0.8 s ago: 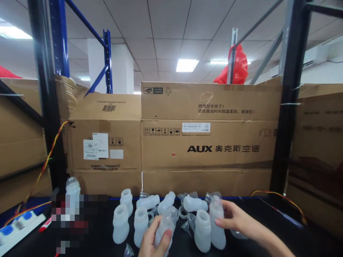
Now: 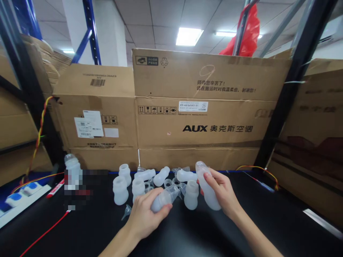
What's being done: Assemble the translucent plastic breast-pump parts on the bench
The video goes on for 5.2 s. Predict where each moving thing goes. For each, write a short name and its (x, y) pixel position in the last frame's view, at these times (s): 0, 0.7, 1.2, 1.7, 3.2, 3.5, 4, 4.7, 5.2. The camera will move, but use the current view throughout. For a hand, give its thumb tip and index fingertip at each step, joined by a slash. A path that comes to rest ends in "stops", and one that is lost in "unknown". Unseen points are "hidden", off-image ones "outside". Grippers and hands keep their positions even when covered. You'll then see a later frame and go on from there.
translucent baby bottle: (162, 200) (162, 198) (162, 197) (160, 200) (159, 200) (159, 201) (159, 199) (157, 198) (153, 199)
translucent baby bottle: (208, 187) (187, 228) (204, 213) (195, 192) (189, 200) (186, 200) (186, 201) (184, 199) (185, 204)
open translucent bottle body: (191, 195) (191, 195) (195, 184) (201, 180) stops
clear dome bottle cap: (202, 169) (174, 213) (185, 200) (185, 186) (179, 196) (177, 198) (177, 197) (175, 195) (176, 200)
left hand: (168, 204)/(166, 194) (167, 200)/(162, 198) (163, 201)/(164, 189) (165, 202)/(163, 191) (164, 203)/(163, 189) (168, 210)/(162, 190) (161, 199)/(163, 188) (160, 198)/(161, 187) (162, 198)/(156, 189)
right hand: (204, 174)/(199, 179) (180, 218)/(171, 218) (187, 201)/(186, 205) (185, 190)/(184, 184) (177, 200)/(177, 193) (174, 202)/(177, 197) (183, 207)/(175, 193) (186, 208)/(174, 182) (187, 210)/(175, 184)

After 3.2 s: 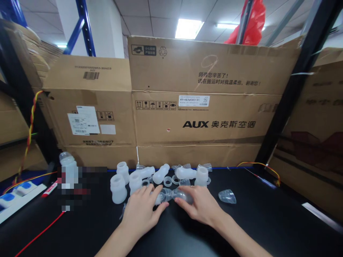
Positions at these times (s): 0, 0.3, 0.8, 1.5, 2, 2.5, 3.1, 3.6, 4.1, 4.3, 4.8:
translucent baby bottle: (158, 198) (158, 200) (158, 197) (156, 196) (152, 197) (160, 200) (165, 213) (167, 224) (162, 229) (157, 230) (144, 222)
translucent baby bottle: (189, 198) (186, 199) (186, 199) (184, 197) (185, 202) (184, 200) (182, 199) (180, 207) (172, 210) (171, 214) (170, 231)
clear dome bottle cap: (178, 194) (176, 196) (177, 196) (175, 193) (176, 199) (175, 197) (169, 193) hidden hidden hidden (167, 198)
left hand: (164, 201)/(162, 187) (168, 209)/(162, 188) (161, 197)/(162, 186) (159, 197)/(160, 185) (162, 197)/(155, 187) (166, 202)/(166, 186) (175, 227)/(172, 200) (177, 219)/(177, 209) (150, 193)/(160, 198) (143, 192)/(154, 200) (124, 186)/(139, 194)
right hand: (177, 198)/(177, 191) (174, 200)/(177, 195) (183, 205)/(175, 191) (186, 206)/(174, 180) (187, 209)/(175, 182) (186, 207)/(175, 182) (184, 207)/(177, 180) (180, 217)/(175, 185) (168, 214)/(163, 195) (166, 226)/(165, 187) (154, 243)/(160, 193)

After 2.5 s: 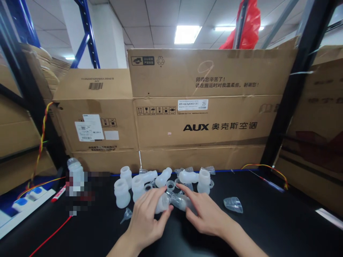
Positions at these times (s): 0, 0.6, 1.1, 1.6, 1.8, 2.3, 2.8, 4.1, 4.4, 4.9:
translucent baby bottle: (162, 203) (167, 216) (169, 227) (164, 232) (159, 233) (146, 225) (105, 195) (152, 213) (153, 209) (157, 214)
translucent baby bottle: (186, 203) (185, 203) (182, 211) (174, 213) (173, 218) (172, 234) (175, 219) (189, 199) (189, 201) (190, 204)
clear dome bottle cap: (176, 200) (171, 196) hidden hidden hidden (168, 201) stops
left hand: (168, 205)/(168, 189) (177, 231)/(174, 203) (179, 223)/(180, 212) (152, 197)/(162, 202) (145, 196)/(156, 204) (127, 190)/(141, 197) (93, 180)/(106, 181) (159, 205)/(155, 201) (158, 210)/(156, 198) (164, 206)/(166, 207)
right hand: (189, 210)/(177, 185) (187, 211)/(179, 183) (183, 221)/(176, 188) (170, 218)/(165, 198) (168, 229)/(167, 190) (157, 247)/(162, 197) (172, 222)/(168, 199) (186, 200)/(183, 183) (189, 201)/(182, 188) (183, 192)/(181, 204)

